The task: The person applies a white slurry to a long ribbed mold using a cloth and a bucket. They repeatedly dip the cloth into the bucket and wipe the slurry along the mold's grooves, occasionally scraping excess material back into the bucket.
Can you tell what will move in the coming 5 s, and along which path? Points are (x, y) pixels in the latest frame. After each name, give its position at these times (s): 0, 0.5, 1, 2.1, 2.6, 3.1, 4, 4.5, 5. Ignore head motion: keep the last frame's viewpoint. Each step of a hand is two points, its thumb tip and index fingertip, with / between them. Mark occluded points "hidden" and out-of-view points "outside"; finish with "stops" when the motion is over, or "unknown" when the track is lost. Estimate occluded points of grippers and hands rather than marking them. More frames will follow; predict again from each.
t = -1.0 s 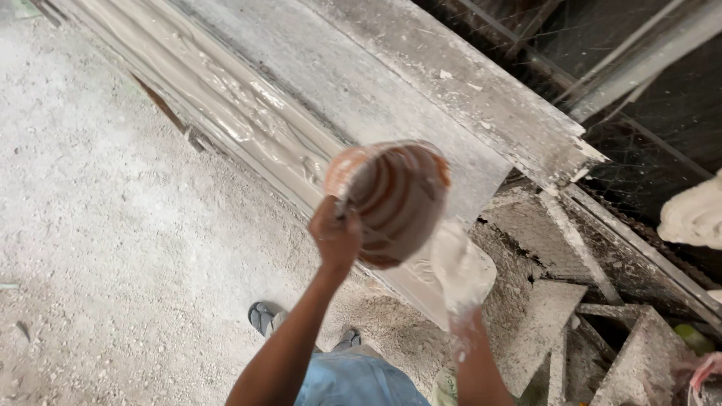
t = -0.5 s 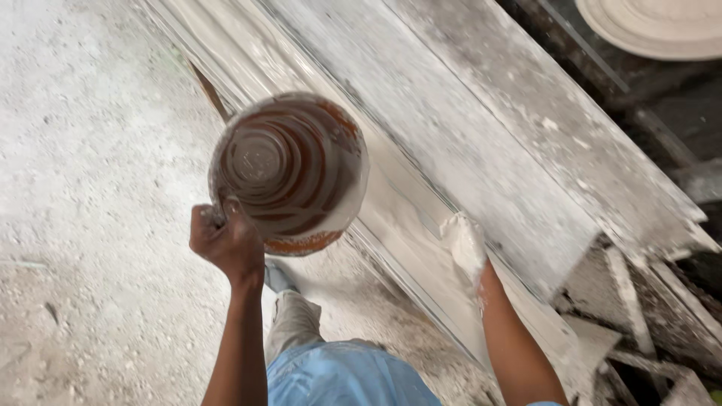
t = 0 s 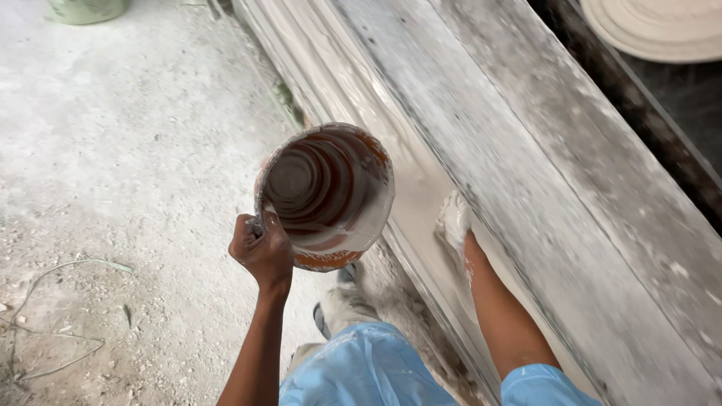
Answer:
orange plastic bucket: (324, 196) (286, 89) (325, 12) outside outside outside outside outside outside
left hand: (268, 211)/(265, 239) (239, 103)/(239, 122) (283, 10)/(280, 23) outside outside outside outside outside outside
right hand: (457, 193)/(452, 204) (400, 110)/(397, 118) (395, 56)/(396, 55) (367, 67)/(363, 72) (403, 70)/(398, 65) (400, 48)/(397, 47) outside (326, 7)/outside (316, 9)/(317, 4)

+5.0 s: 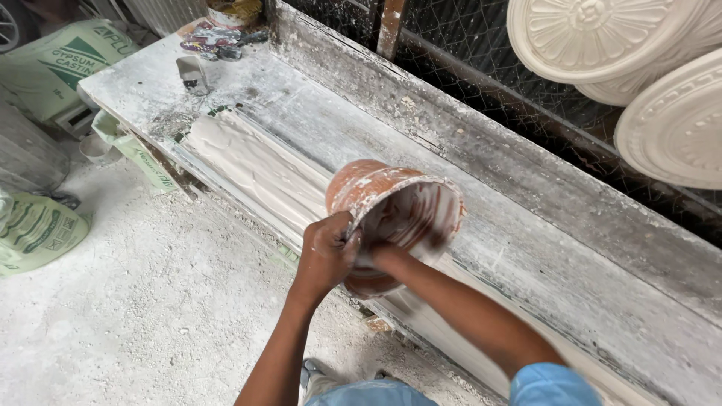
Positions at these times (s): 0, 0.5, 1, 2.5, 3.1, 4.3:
orange plastic bucket: (391, 221) (408, 198) (393, 208) (192, 153) (210, 103) (148, 48)
left hand: (356, 230)/(347, 235) (382, 237)/(381, 239) (355, 221)/(353, 231) (155, 148)/(149, 150) (172, 97)/(169, 100) (155, 92)/(167, 97)
right hand: (341, 240)/(335, 230) (387, 226)/(389, 219) (421, 242)/(413, 242) (229, 204)/(231, 172) (253, 156)/(251, 163) (297, 171)/(291, 179)

